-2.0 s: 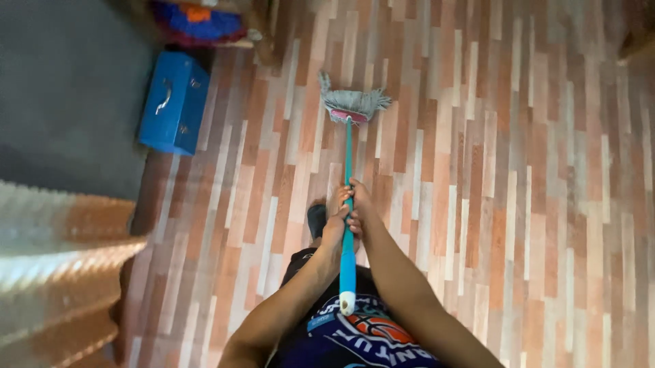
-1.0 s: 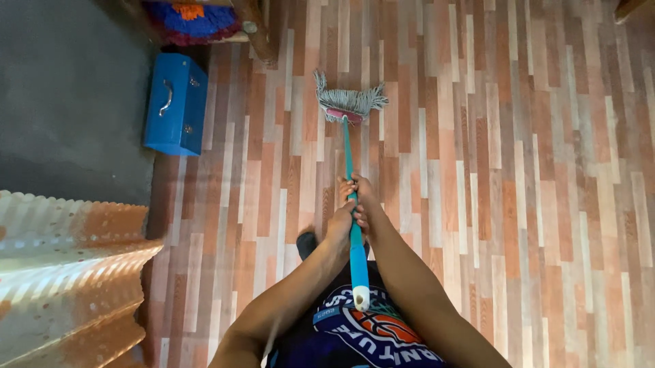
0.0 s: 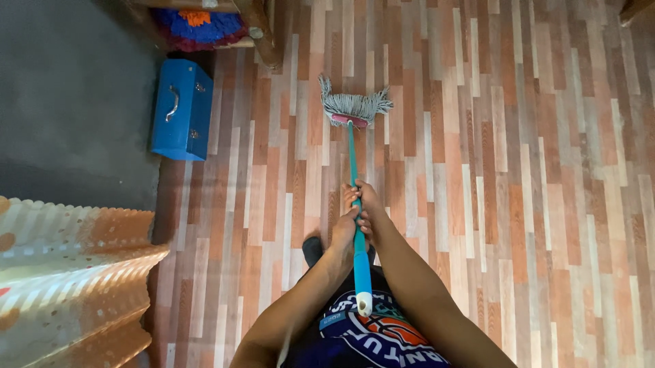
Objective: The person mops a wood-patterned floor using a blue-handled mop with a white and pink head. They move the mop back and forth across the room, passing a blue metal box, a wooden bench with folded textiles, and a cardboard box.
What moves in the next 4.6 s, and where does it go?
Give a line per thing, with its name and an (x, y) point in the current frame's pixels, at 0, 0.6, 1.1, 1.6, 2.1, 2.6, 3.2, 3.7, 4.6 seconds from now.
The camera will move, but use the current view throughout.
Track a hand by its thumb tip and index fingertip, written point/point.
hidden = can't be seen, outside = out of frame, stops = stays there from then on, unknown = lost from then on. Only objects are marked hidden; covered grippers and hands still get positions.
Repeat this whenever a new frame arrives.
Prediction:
blue-handled string mop: (353, 174) (355, 174) (357, 174) (356, 175) (356, 176) (354, 178) (350, 189) (354, 194) (337, 211)
left hand: (358, 206)/(365, 211) (359, 206)/(365, 211) (361, 206)/(366, 209) (361, 208)/(367, 211) (360, 209)/(365, 212) (360, 211)/(364, 215) (358, 228)/(363, 232) (357, 236)/(363, 238) (337, 250)/(345, 254)
right hand: (354, 175)/(352, 185) (355, 177)/(353, 187) (356, 174)/(353, 186) (357, 180)/(354, 188) (356, 181)/(355, 189) (354, 183)/(352, 191) (351, 192)/(349, 202) (355, 199)/(351, 209) (339, 215)/(326, 220)

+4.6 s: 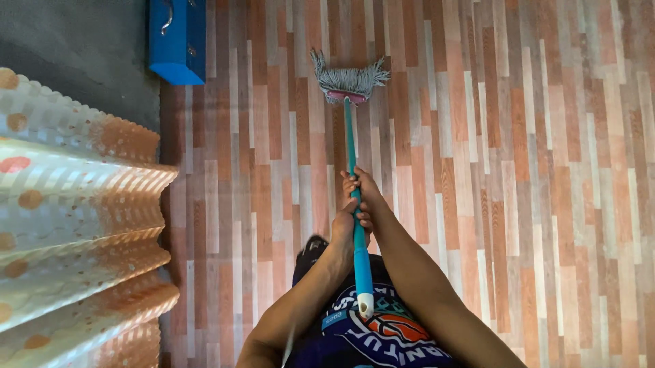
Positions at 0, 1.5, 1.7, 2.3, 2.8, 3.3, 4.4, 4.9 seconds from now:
blue-handled string mop: (352, 160) (348, 173) (346, 173) (343, 174) (345, 177) (346, 189) (337, 209) (351, 226)
left hand: (354, 197)/(363, 201) (355, 205)/(360, 208) (354, 205)/(358, 209) (348, 212)/(353, 214) (346, 213)/(352, 217) (350, 228)/(355, 232) (338, 246)/(345, 250) (349, 263)/(356, 268)
right hand: (353, 166)/(341, 171) (349, 176)/(342, 184) (347, 177)/(338, 184) (341, 182)/(333, 188) (341, 187)/(335, 193) (343, 199)/(336, 206) (333, 218)/(327, 226) (348, 230)/(341, 239)

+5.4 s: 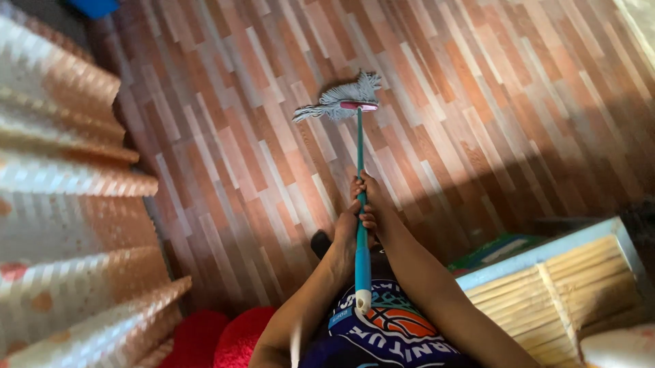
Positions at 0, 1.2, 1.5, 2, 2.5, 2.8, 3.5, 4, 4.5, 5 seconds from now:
blue-handled string mop: (360, 163) (371, 162) (382, 140) (396, 124) (397, 119) (382, 126) (379, 118) (378, 91) (378, 73) (360, 50)
left hand: (361, 201)/(367, 207) (376, 193)/(379, 198) (382, 181)/(388, 184) (401, 170)/(407, 179) (417, 149)/(420, 164) (387, 151)/(394, 159) (386, 143)/(396, 146) (395, 125)/(404, 130) (409, 107)/(414, 111) (391, 90)/(399, 93)
right hand: (361, 167)/(353, 177) (370, 165)/(362, 172) (379, 147)/(372, 153) (382, 137)/(384, 144) (386, 128)/(392, 130) (371, 134)/(373, 137) (367, 130)/(369, 136) (369, 107)/(370, 113) (370, 88)/(375, 97) (359, 64)/(358, 77)

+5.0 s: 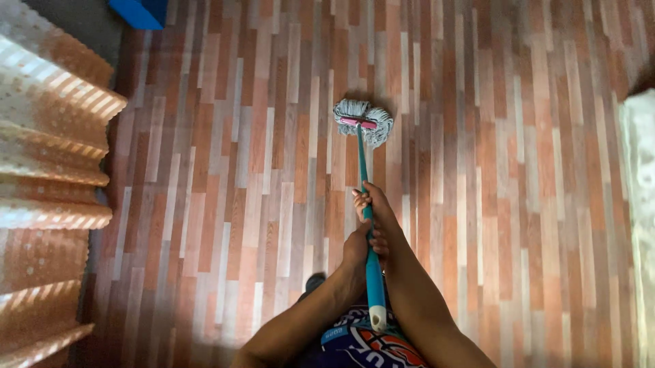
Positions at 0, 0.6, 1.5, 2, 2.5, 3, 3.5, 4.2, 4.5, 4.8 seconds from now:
blue-handled string mop: (363, 175) (349, 158) (360, 128) (355, 114) (352, 106) (356, 106) (356, 93) (369, 18) (373, 2) outside
left hand: (371, 222)/(376, 228) (355, 207)/(362, 210) (370, 170)/(377, 175) (361, 151)/(365, 158) (356, 151)/(365, 154) (367, 146)/(373, 149) (366, 135)/(372, 138) (381, 45)/(387, 48) (384, 23)/(389, 25) outside/(391, 1)
right hand: (360, 182)/(355, 191) (347, 165)/(339, 173) (362, 138)/(351, 145) (355, 123)/(344, 130) (353, 118)/(342, 124) (358, 118)/(349, 122) (359, 105)/(348, 110) (368, 42)/(361, 47) (372, 24)/(364, 30) (372, 7)/(361, 10)

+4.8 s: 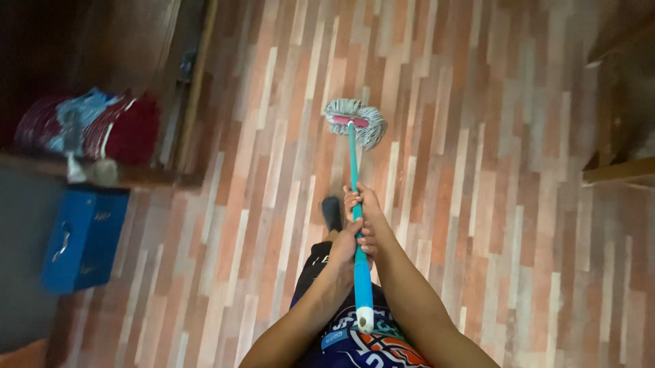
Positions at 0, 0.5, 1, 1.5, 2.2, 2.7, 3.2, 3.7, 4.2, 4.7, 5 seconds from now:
blue-handled string mop: (354, 176) (361, 169) (367, 162) (366, 160) (364, 157) (367, 159) (369, 160) (369, 187) (369, 189) (379, 185) (392, 163)
left hand: (364, 218)/(367, 223) (361, 213)/(369, 210) (365, 200)/(372, 201) (364, 195)/(371, 196) (364, 193)/(369, 195) (367, 194)/(372, 196) (364, 195)/(371, 198) (363, 227)/(369, 233) (363, 235)/(372, 240) (381, 224)/(381, 230) (387, 214)/(391, 217)
right hand: (356, 182)/(345, 185) (359, 178)/(355, 184) (363, 170)/(359, 178) (361, 169)/(359, 177) (359, 166)/(355, 172) (365, 169)/(357, 175) (367, 169)/(358, 174) (364, 191)/(362, 198) (363, 192)/(352, 197) (374, 191)/(363, 196) (386, 173)/(372, 177)

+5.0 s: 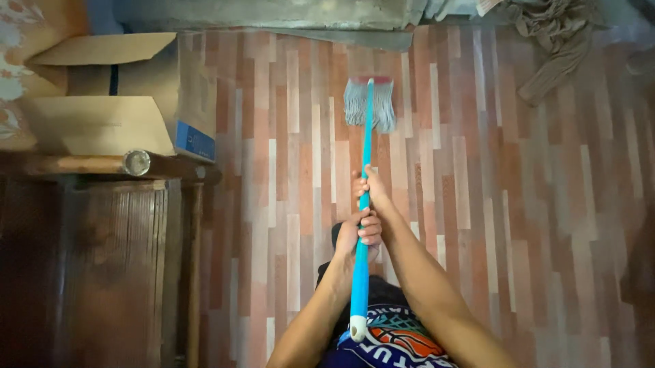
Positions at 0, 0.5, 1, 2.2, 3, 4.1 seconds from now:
blue-handled string mop: (366, 156) (356, 146) (358, 151) (357, 177) (350, 176) (345, 176)
left hand: (367, 209)/(371, 213) (359, 194)/(364, 207) (366, 191)/(369, 198) (365, 213)/(368, 218) (354, 211)/(359, 214) (349, 208)/(356, 212)
right hand: (364, 165)/(351, 172) (354, 157)/(345, 162) (357, 158)/(346, 163) (352, 193)/(354, 193) (347, 184)/(348, 191) (343, 184)/(343, 193)

